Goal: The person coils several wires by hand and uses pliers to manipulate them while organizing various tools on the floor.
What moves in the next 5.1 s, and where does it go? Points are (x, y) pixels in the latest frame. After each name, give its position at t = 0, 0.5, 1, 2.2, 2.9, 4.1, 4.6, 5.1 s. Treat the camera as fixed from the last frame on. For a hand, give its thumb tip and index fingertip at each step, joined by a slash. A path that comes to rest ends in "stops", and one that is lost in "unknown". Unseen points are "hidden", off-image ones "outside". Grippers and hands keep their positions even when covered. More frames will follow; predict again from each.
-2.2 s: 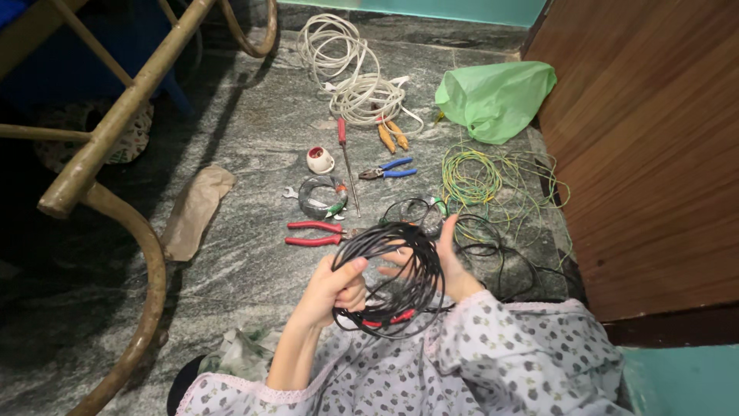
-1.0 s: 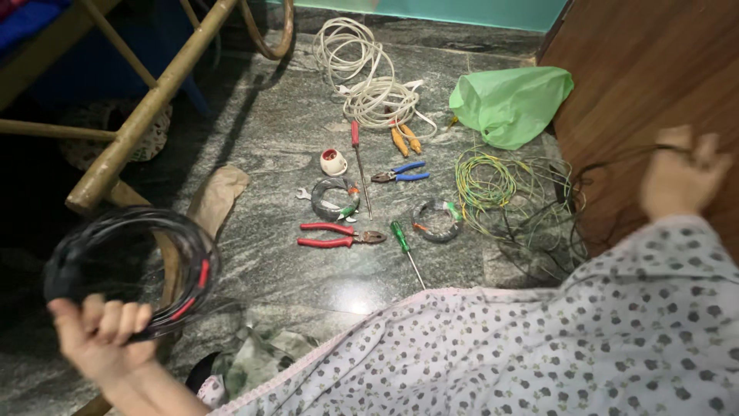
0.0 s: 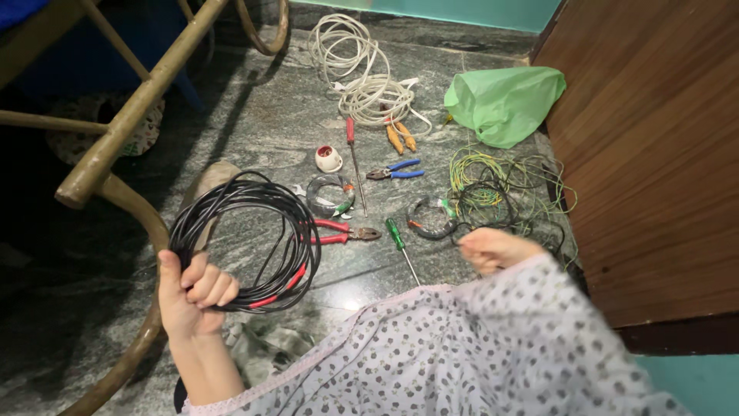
black cable coil with red markings: (245, 243) (336, 239) (372, 235) (384, 241) (405, 244) (351, 238) (251, 236) (104, 268)
left hand: (156, 252)/(183, 286) (284, 228)/(301, 265) (341, 244)/(361, 271) (357, 257)/(360, 282) (360, 254)/(363, 280) (302, 245)/(308, 280) (173, 272)/(206, 299) (47, 311)/(94, 328)
right hand: (467, 247)/(483, 251) (471, 190)/(465, 193) (385, 248)/(381, 242) (408, 278)/(432, 268) (452, 228)/(442, 245) (418, 281)/(420, 269) (559, 176)/(543, 156) (634, 110)/(691, 85)

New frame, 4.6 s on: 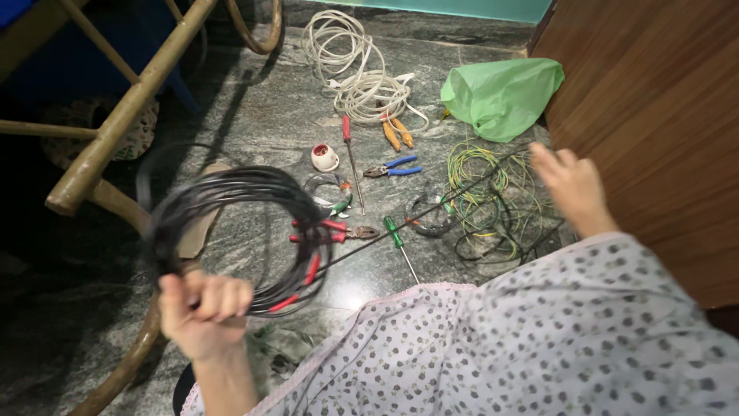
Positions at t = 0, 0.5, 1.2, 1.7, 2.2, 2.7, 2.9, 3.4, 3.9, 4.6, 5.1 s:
black cable coil with red markings: (239, 240) (88, 278) (295, 232) (179, 243) (300, 232) (356, 242) (363, 240) (365, 244) (342, 237) (341, 246) (343, 256)
left hand: (158, 280)/(193, 307) (33, 322)/(82, 337) (227, 247)/(246, 274) (107, 265)/(136, 295) (276, 236)/(274, 266) (334, 246)/(339, 265) (309, 257)/(340, 267) (368, 275)/(335, 273) (312, 247)/(320, 270) (275, 256)/(293, 283) (269, 251)/(285, 284)
right hand: (553, 170)/(537, 150) (630, 100)/(688, 74) (377, 294)/(368, 242) (549, 186)/(552, 198) (484, 175)/(462, 170) (370, 266)/(357, 236) (363, 309)/(342, 282) (376, 324)/(363, 312) (479, 251)/(457, 268) (414, 290)/(414, 287) (431, 241)/(449, 252)

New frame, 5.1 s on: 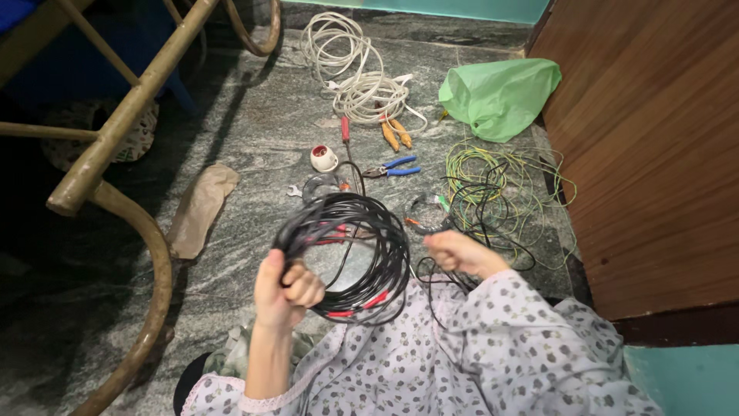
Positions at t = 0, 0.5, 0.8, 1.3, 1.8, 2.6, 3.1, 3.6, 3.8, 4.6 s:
black cable coil with red markings: (342, 257) (354, 255) (373, 247) (378, 238) (403, 247) (379, 242) (329, 236) (268, 234) (226, 233) (141, 262)
left hand: (268, 251)/(284, 284) (328, 253)/(328, 281) (365, 252)/(359, 276) (327, 246)/(355, 260) (379, 285)/(384, 282) (354, 275)/(353, 279) (271, 264)/(280, 269) (199, 262)/(210, 267) (159, 271)/(173, 279) (92, 308)/(105, 316)
right hand: (429, 241)/(447, 252) (447, 205)/(456, 220) (469, 183)/(432, 196) (360, 277)/(356, 284) (369, 262)/(367, 290) (395, 301)/(406, 295) (387, 306)/(390, 308) (529, 224)/(549, 225) (576, 170)/(592, 181) (567, 225)/(532, 218)

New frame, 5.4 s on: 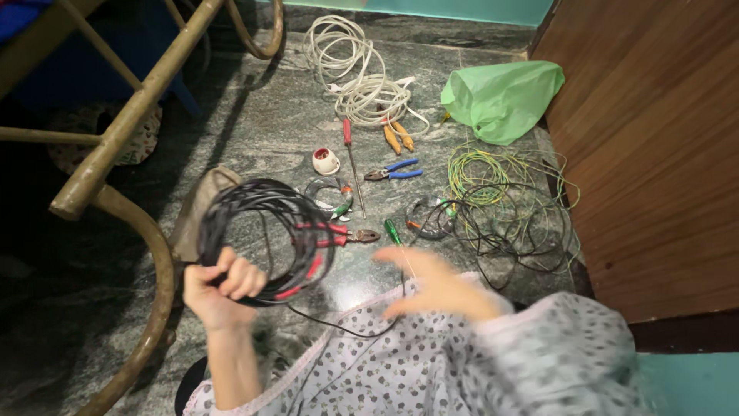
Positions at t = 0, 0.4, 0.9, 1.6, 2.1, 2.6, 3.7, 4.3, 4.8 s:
black cable coil with red markings: (267, 243) (309, 257) (284, 273) (244, 257) (374, 270) (380, 253) (397, 263) (392, 263) (368, 260)
left hand: (212, 264)/(220, 271) (245, 271)/(251, 281) (209, 251)/(217, 286) (170, 251)/(191, 281) (338, 254)/(345, 286) (359, 253)/(371, 282) (355, 276)/(353, 296) (349, 257)/(352, 279) (313, 250)/(322, 270)
right hand: (396, 313)/(384, 255) (375, 334)/(380, 338) (470, 238)/(485, 238) (495, 193)/(501, 205) (475, 144)/(465, 150) (378, 246)/(369, 245) (429, 277)/(402, 264) (420, 239)/(423, 254) (413, 244)/(416, 265)

